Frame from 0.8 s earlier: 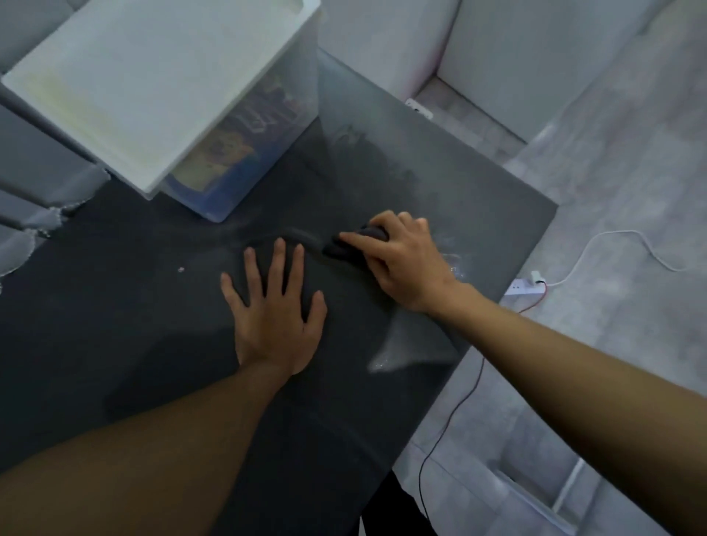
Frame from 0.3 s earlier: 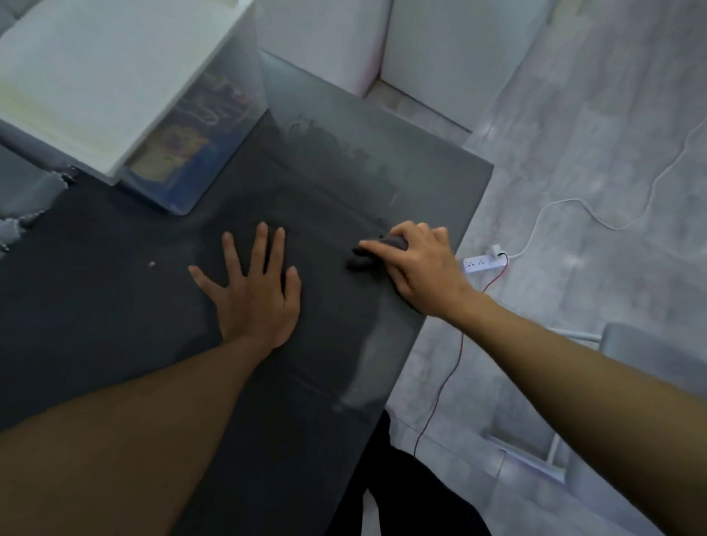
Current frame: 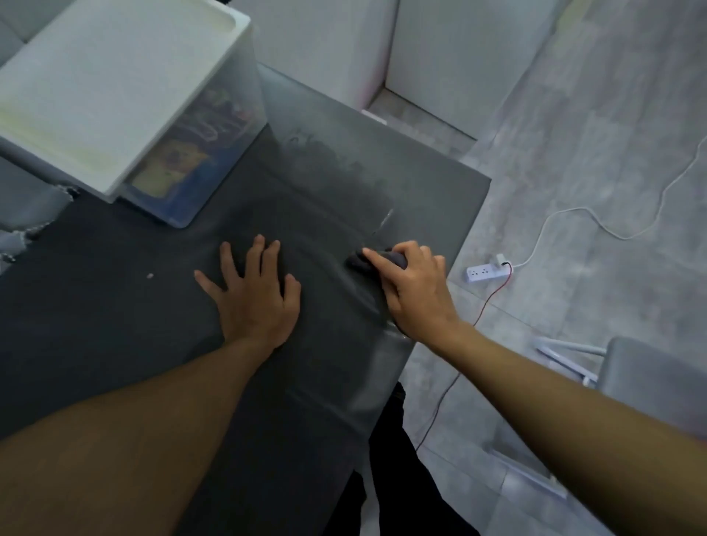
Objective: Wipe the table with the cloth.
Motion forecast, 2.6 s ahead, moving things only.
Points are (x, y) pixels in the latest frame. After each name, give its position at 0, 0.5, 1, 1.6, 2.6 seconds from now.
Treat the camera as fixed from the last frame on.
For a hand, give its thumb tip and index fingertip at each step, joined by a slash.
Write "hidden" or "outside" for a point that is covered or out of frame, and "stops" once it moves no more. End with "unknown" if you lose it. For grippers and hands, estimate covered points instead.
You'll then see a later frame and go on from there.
dark gray cloth: (378, 262) (405, 209) (368, 167) (347, 112) (325, 159)
left hand: (289, 275)/(272, 246) (327, 204)/(290, 175) (323, 204)/(287, 173) stops
right hand: (384, 267)/(370, 245) (417, 214)/(398, 191) (380, 173)/(362, 149) (356, 122)/(347, 98) (339, 163)/(317, 146)

